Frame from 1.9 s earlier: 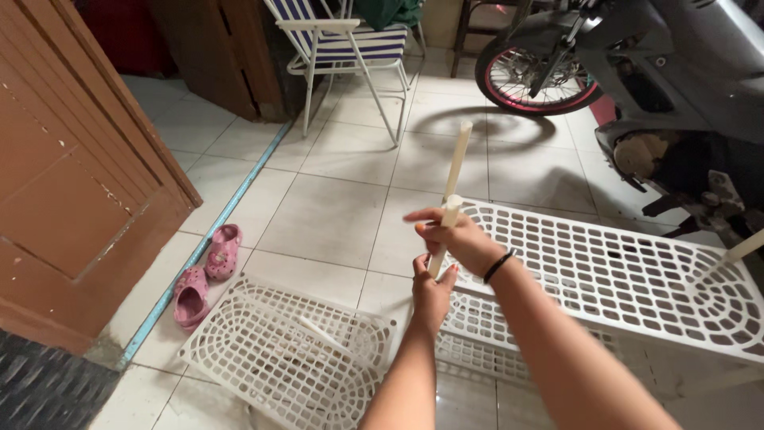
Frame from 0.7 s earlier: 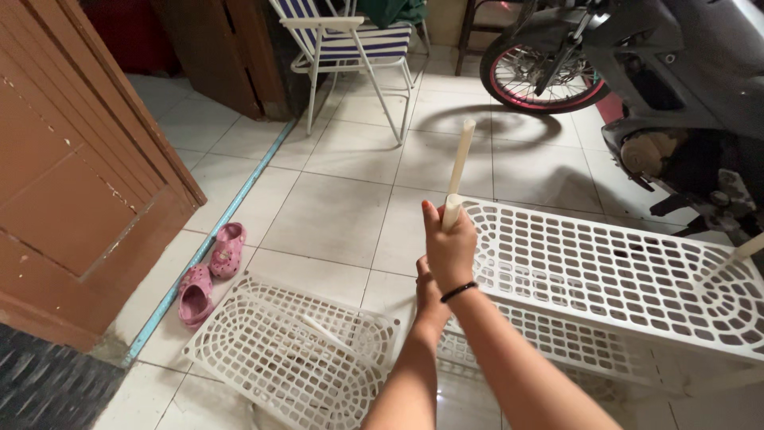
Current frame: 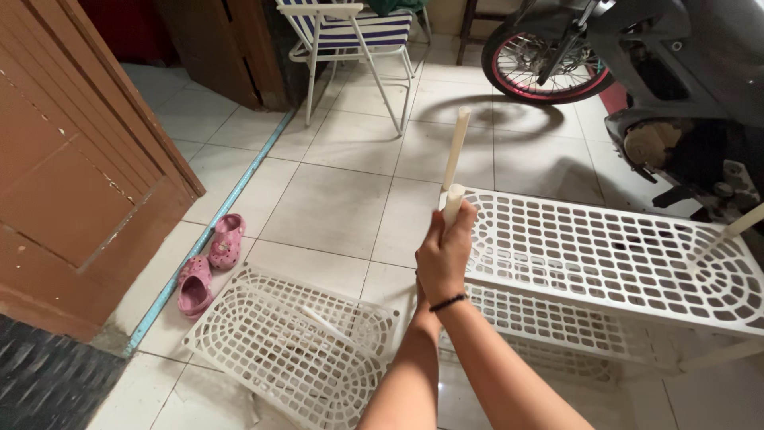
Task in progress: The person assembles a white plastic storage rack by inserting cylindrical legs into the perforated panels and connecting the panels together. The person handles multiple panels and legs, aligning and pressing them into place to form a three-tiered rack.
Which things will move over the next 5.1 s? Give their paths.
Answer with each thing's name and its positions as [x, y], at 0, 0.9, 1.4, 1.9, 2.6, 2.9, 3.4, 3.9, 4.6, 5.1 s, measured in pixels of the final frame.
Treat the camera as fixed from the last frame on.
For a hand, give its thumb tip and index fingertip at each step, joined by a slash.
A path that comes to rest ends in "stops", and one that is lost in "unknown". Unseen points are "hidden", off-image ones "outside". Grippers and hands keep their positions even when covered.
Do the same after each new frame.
white plastic cylindrical leg: [450, 213] [449, 190] [450, 203] [451, 199] [446, 209] [456, 184] [455, 206] [452, 205] [454, 201] [430, 187]
left hand: [457, 261]/[433, 247] [456, 243]/[435, 227] [458, 242]/[436, 228] [461, 238]/[433, 244] [465, 250]/[435, 261] [461, 245]/[436, 252] [463, 242]/[443, 250] [466, 248]/[441, 229] [472, 202]/[457, 181] [432, 171]/[438, 177]
right hand: [433, 212]/[447, 207] [430, 172]/[438, 190] [430, 180]/[444, 181] [439, 197]/[451, 202] [429, 159]/[446, 183] [446, 157]/[453, 165] [443, 153]/[438, 165] [441, 178]/[460, 176] [456, 262]/[467, 201] [437, 252]/[439, 222]

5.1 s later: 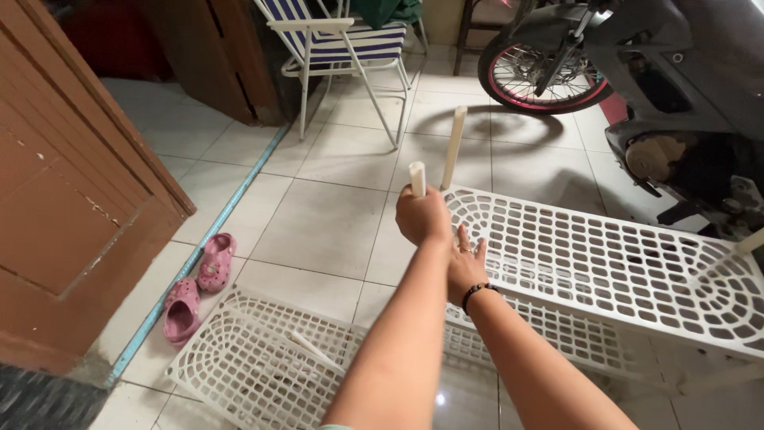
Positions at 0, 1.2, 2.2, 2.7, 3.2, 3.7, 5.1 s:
white plastic cylindrical leg: [420, 201] [342, 205] [337, 343] [329, 347] hidden hidden [359, 285]
white plastic cylindrical leg: [452, 148] [452, 148] [452, 148] [452, 148] [452, 148] [452, 148] [463, 133]
left hand: [421, 184]/[428, 190] [328, 129]/[343, 138] [330, 348]/[319, 335] [331, 350]/[333, 340] [305, 288]/[273, 280] [332, 196]/[296, 181] [465, 187]/[449, 185]
right hand: [431, 266]/[432, 234] [362, 224]/[353, 208] [362, 357]/[361, 345] [357, 364]/[354, 349] [309, 306]/[305, 283] [338, 219]/[335, 195] [447, 113]/[457, 122]

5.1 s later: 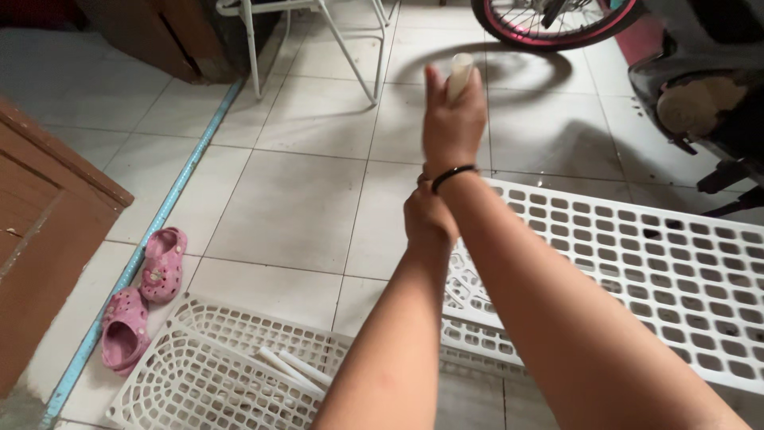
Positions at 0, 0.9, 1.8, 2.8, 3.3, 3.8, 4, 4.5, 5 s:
white plastic cylindrical leg: [454, 102] [461, 111] [458, 111] [457, 117] [458, 110] [455, 121] [450, 127] [453, 137] [460, 139]
left hand: [457, 178]/[436, 172] [463, 193]/[437, 176] [480, 189]/[431, 173] [485, 194]/[430, 174] [465, 195]/[425, 172] [475, 199]/[434, 185] [475, 199]/[437, 196] [478, 204]/[427, 182] [481, 202]/[438, 190]
right hand: [429, 71]/[444, 84] [452, 31]/[458, 71] [435, 77]/[452, 102] [432, 107]/[430, 109] [437, 86]/[441, 119] [442, 111]/[459, 107] [431, 93]/[454, 103] [427, 106]/[433, 112] [450, 136]/[463, 142]

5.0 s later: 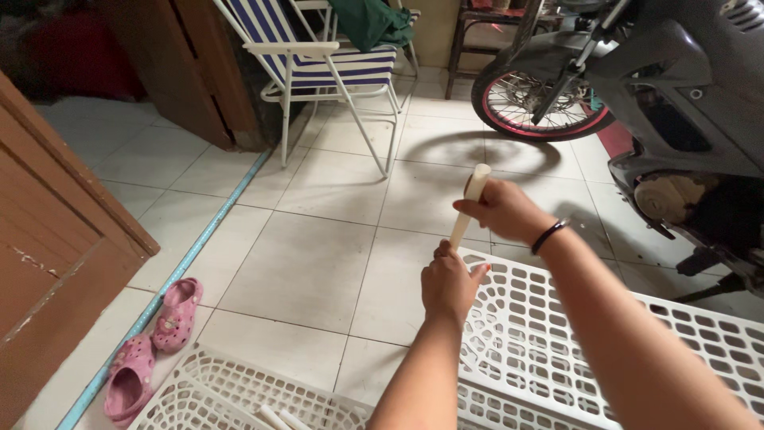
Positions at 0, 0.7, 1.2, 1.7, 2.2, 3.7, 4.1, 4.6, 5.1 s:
white plastic cylindrical leg: [468, 208] [468, 210] [474, 184] [483, 222] [432, 347] outside outside [324, 423] [320, 429]
left hand: [486, 264]/[448, 252] [486, 267]/[436, 241] [467, 264]/[442, 243] [468, 260]/[464, 230] [417, 420]/[415, 361] outside outside [304, 420]/[299, 400] [314, 416]/[306, 398]
right hand: [460, 206]/[472, 211] [463, 155]/[475, 180] [465, 128]/[470, 150] [471, 159]/[475, 188] [486, 229]/[467, 246] outside outside outside outside

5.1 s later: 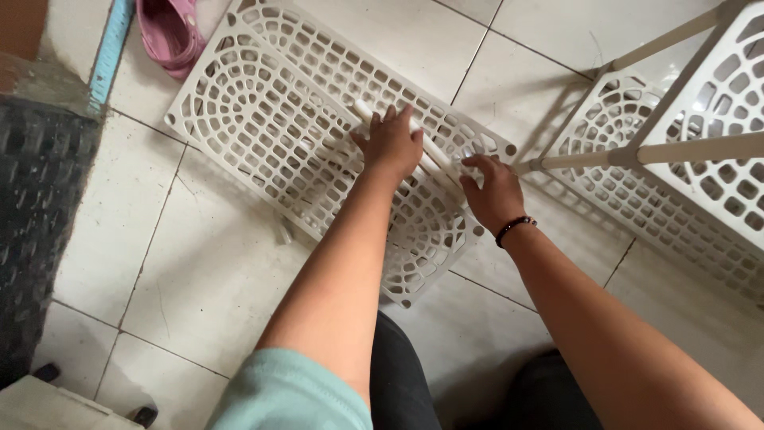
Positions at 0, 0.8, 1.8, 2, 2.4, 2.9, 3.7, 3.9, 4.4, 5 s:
white plastic cylindrical leg: [436, 152] hidden [411, 169] stops
left hand: [419, 131]/[407, 105] outside unknown

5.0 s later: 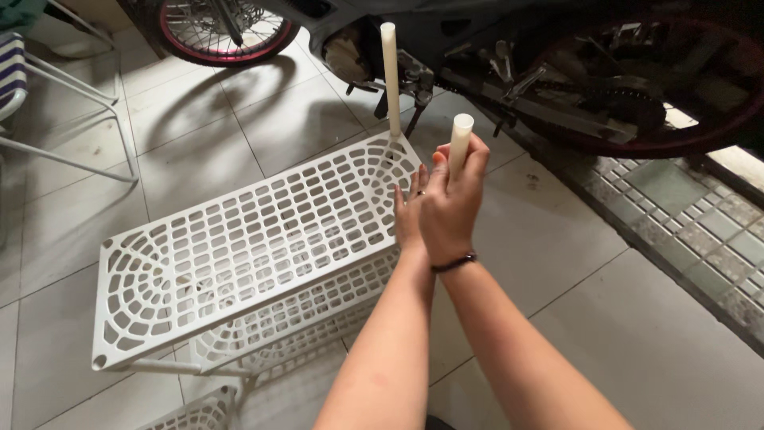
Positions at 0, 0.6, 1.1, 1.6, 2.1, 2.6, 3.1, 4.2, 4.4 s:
white plastic cylindrical leg: [455, 164] [460, 163] [465, 163] [459, 155] [443, 157] [437, 163] [336, 267] outside outside
left hand: [450, 199]/[438, 164] [457, 205]/[442, 159] [464, 214]/[446, 172] [455, 200]/[447, 167] [467, 208]/[448, 170] [380, 207]/[385, 191] [278, 297]/[296, 287] outside outside
right hand: [443, 150]/[454, 143] [432, 151]/[439, 155] [445, 148]/[462, 171] [451, 148]/[462, 142] [423, 118]/[429, 143] [411, 154]/[423, 172] [268, 313]/[275, 316] outside outside

